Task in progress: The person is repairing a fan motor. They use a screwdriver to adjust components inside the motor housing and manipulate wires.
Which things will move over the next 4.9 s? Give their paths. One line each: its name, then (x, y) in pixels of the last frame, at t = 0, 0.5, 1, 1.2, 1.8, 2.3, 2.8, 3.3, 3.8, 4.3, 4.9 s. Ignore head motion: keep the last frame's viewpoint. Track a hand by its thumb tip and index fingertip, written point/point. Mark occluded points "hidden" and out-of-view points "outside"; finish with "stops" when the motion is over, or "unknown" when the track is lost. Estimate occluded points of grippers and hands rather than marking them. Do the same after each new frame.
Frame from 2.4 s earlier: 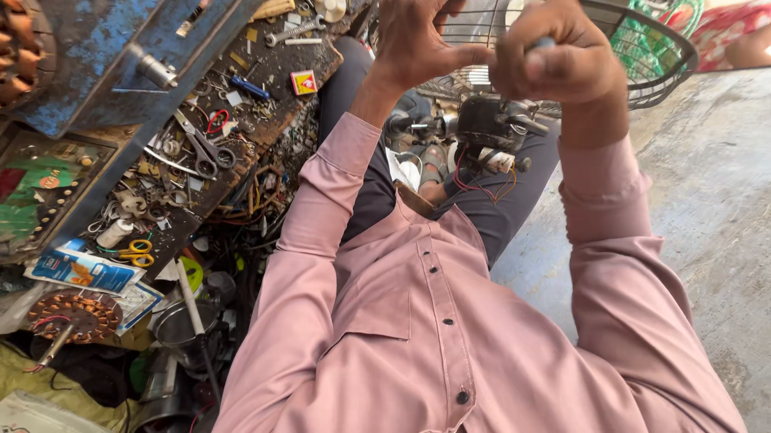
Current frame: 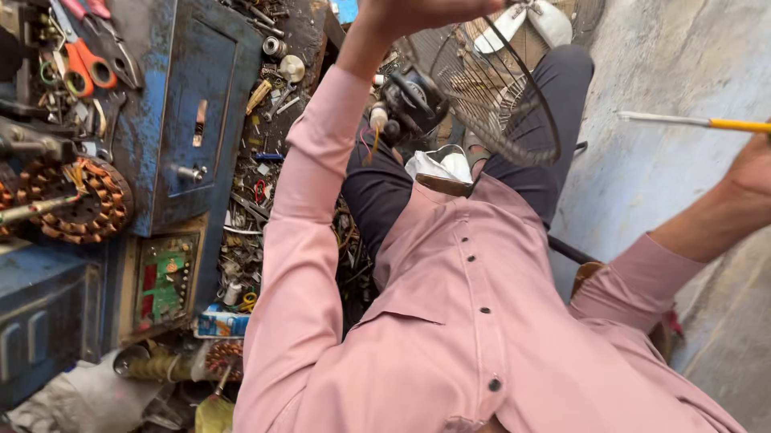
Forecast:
green-handled screwdriver with yellow shaft: hidden (608, 187) (520, 173) (532, 175) (530, 169) (529, 168) (527, 125) (513, 133) (516, 136) (519, 134) (525, 119)

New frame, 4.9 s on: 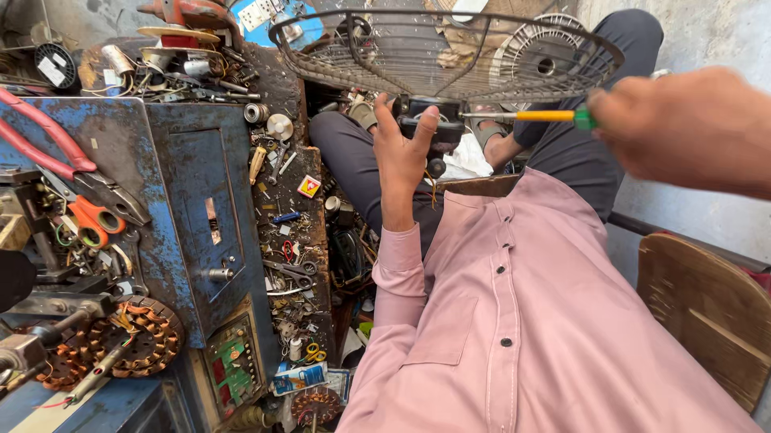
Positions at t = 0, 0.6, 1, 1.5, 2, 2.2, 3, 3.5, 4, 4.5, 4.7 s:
pedestal fan with black motor and wire guard: (441, 112) (435, 110) (436, 110) (436, 110) (431, 105) (430, 104) (437, 121) (441, 120) (485, 135) (496, 124) (487, 105)
green-handled screwdriver with yellow shaft: (557, 115) (552, 113) (552, 106) (549, 106) (550, 112) (542, 104) (545, 96) (758, 125) (690, 146) (686, 136) (690, 99)
left hand: (435, 115)/(382, 95) (438, 112)/(381, 93) (436, 114)/(383, 95) (431, 113)/(382, 95) (427, 110)/(377, 92) (424, 106)/(373, 91) (418, 111)/(387, 86) (415, 107)/(394, 80) (439, 105)/(417, 73) (445, 86)/(425, 53) (434, 51)/(421, 31)
right hand: (609, 140)/(609, 117) (597, 128)/(608, 114) (621, 121)/(621, 103) (613, 113)/(593, 83) (574, 110)/(581, 114) (595, 121)/(603, 97) (583, 101)/(595, 79) (689, 150)/(686, 133) (607, 149)/(631, 156) (613, 150)/(641, 160) (615, 115)/(643, 127)

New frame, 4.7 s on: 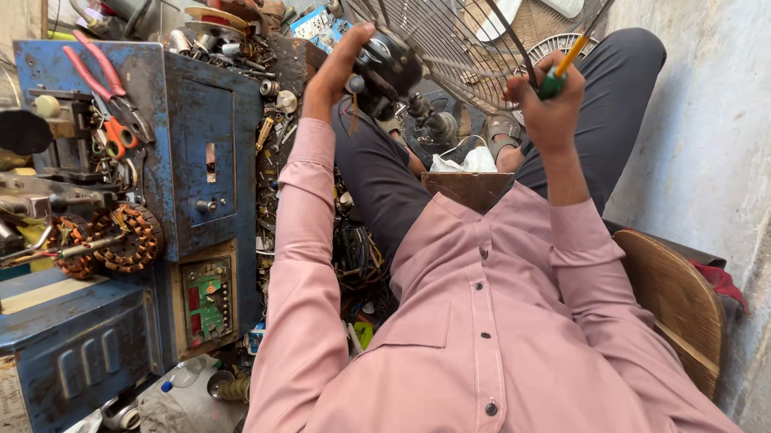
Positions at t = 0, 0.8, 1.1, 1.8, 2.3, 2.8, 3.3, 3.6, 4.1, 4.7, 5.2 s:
pedestal fan with black motor and wire guard: (395, 60) outside outside outside stops
green-handled screwdriver with yellow shaft: (571, 55) (471, 66) (452, 44) (451, 41) (450, 39) (450, 36) (448, 42) stops
left hand: (367, 28)/(373, 24) outside outside outside outside outside unknown
right hand: (510, 74)/(537, 85) (465, 81)/(477, 74) (458, 65)/(461, 60) (458, 59)/(463, 52) (457, 58)/(462, 52) (459, 56)/(468, 48) (465, 59)/(462, 63) (467, 50)/(463, 62) (464, 48)/(458, 63) (462, 53)/(461, 64) (461, 53)/(462, 56)

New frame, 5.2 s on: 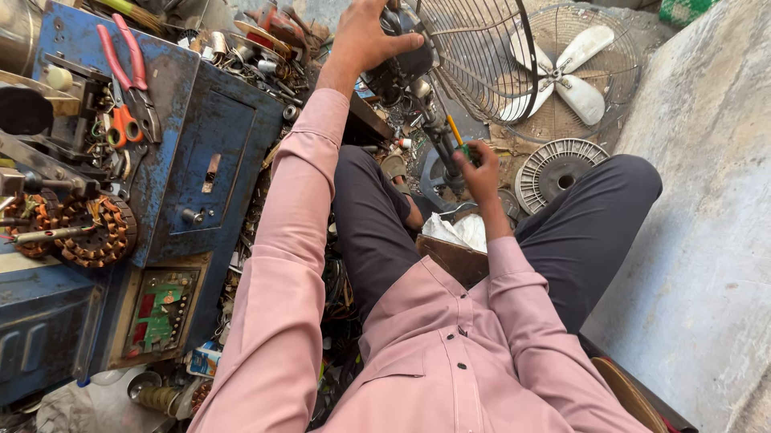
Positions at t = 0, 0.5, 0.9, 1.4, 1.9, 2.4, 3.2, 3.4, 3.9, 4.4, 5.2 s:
pedestal fan with black motor and wire guard: (412, 60) (411, 60) (417, 60) (415, 60) (413, 64) (407, 59) (412, 60) (420, 66) (439, 92) (439, 109) (439, 109)
green-handled screwdriver with yellow shaft: (455, 132) (449, 133) (456, 133) (460, 132) (458, 134) (453, 134) (453, 136) (454, 143) (498, 209) (481, 198) (444, 235)
left hand: (416, 42)/outside (413, 44)/outside (416, 47)/(392, 1) (416, 45)/(390, 9) (415, 48)/(390, 7) (410, 48)/(384, 9) (413, 46)/(391, 8) (420, 50)/(399, 8) (452, 97)/(422, 51) (443, 170)/(451, 160) (377, 241)/(374, 234)
right hand: (462, 147)/(464, 147) (461, 150)/(455, 154) (469, 143)/(459, 161) (463, 151)/(469, 151) (463, 153)/(469, 152) (466, 147)/(461, 160) (472, 143)/(458, 158) (467, 151)/(452, 169) (514, 222)/(493, 234) (488, 219)/(473, 219) (467, 244)/(479, 215)

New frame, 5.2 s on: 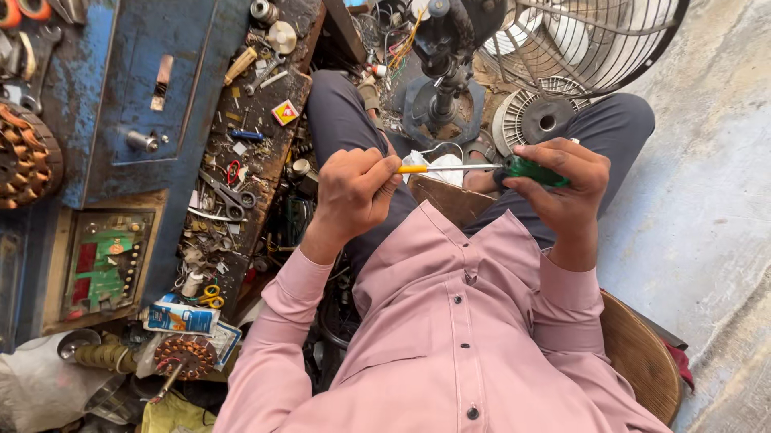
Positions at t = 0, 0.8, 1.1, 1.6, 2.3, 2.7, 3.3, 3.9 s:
green-handled screwdriver with yellow shaft: (482, 167) (474, 171) (454, 177) (470, 168) (481, 97) (486, 94) stops
left hand: (401, 171)/(397, 163) (405, 171)/(404, 164) (423, 169)/(428, 160) (451, 152)/(462, 145) (479, 75)/(479, 67) (484, 72)/(485, 65) stops
right hand: (504, 178)/(524, 145) (486, 190)/(494, 161) (470, 190)/(470, 180) (483, 169)/(470, 184) (484, 117)/(485, 110) (487, 111)/(489, 104) stops

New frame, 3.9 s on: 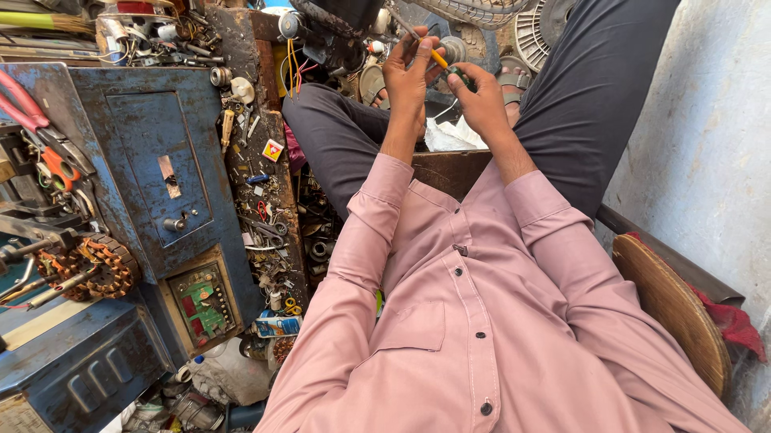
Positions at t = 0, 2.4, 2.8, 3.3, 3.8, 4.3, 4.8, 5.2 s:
pedestal fan with black motor and wire guard: (345, 17) hidden hidden hidden outside outside outside outside
green-handled screwdriver with yellow shaft: (441, 61) (411, 12) (416, 10) (410, 17) (403, 9) (481, 88) (432, 42) (408, 17)
right hand: (450, 78)/(450, 69) (439, 34)/(438, 32) (442, 36)/(438, 34) (424, 38)/(446, 54) (431, 15)/(444, 57) (514, 112)/(513, 123) (468, 66)/(469, 33) (448, 38)/(447, 7)

